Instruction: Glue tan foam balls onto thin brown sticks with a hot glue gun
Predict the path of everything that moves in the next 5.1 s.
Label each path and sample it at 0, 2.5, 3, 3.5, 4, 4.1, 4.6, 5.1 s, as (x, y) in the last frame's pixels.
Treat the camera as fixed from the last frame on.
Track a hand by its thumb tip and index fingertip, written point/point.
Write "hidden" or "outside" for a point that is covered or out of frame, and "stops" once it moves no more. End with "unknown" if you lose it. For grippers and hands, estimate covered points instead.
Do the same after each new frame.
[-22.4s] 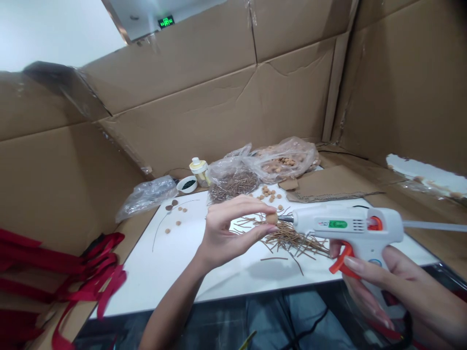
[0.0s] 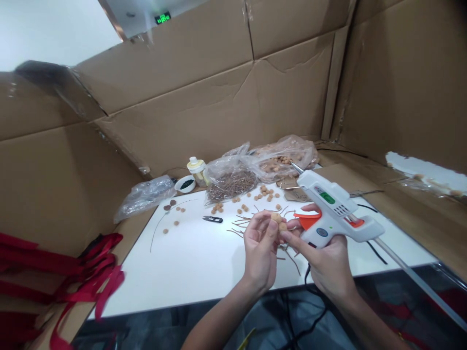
white hot glue gun: hidden hidden (369, 214) (350, 208) (342, 206) stops
tan foam ball: (276, 220) (249, 207) (233, 198) (240, 193) (261, 156) (263, 152) (261, 161) (251, 164)
tan foam ball: (282, 227) (253, 220) (237, 208) (241, 202) (259, 166) (262, 162) (260, 171) (249, 176)
thin brown stick: hidden hidden (285, 210) (285, 210) (285, 210) (285, 210) (277, 206) (268, 174)
left hand: (278, 221)/(271, 217) (249, 212)/(247, 203) (238, 202)/(233, 200) (243, 195)/(239, 193) (259, 159)/(258, 158) (261, 154)/(261, 154) (260, 163)/(259, 161) (250, 167)/(249, 165)

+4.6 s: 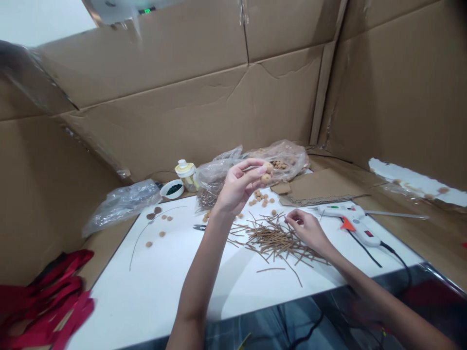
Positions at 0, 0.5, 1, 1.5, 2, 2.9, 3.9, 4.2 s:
tan foam ball: (268, 167) (259, 171) (262, 178) (272, 184) (275, 186) (274, 186) (279, 177) (280, 176)
tan foam ball: (266, 178) (257, 184) (259, 192) (267, 198) (271, 199) (270, 200) (278, 193) (280, 192)
thin brown stick: (282, 215) (280, 182) (285, 181) hidden hidden hidden hidden hidden
left hand: (267, 169)/(265, 166) (259, 174)/(256, 171) (263, 180)/(260, 177) (276, 188)/(270, 184) (279, 189)/(274, 186) (278, 190)/(274, 187) (280, 181)/(275, 173) (282, 182)/(275, 174)
right hand: (283, 217)/(285, 222) (278, 193)/(280, 193) (282, 194)/(282, 195) (295, 179)/(283, 188) (299, 181)/(290, 196) (294, 186)/(287, 195) (296, 192)/(301, 186) (286, 190)/(292, 185)

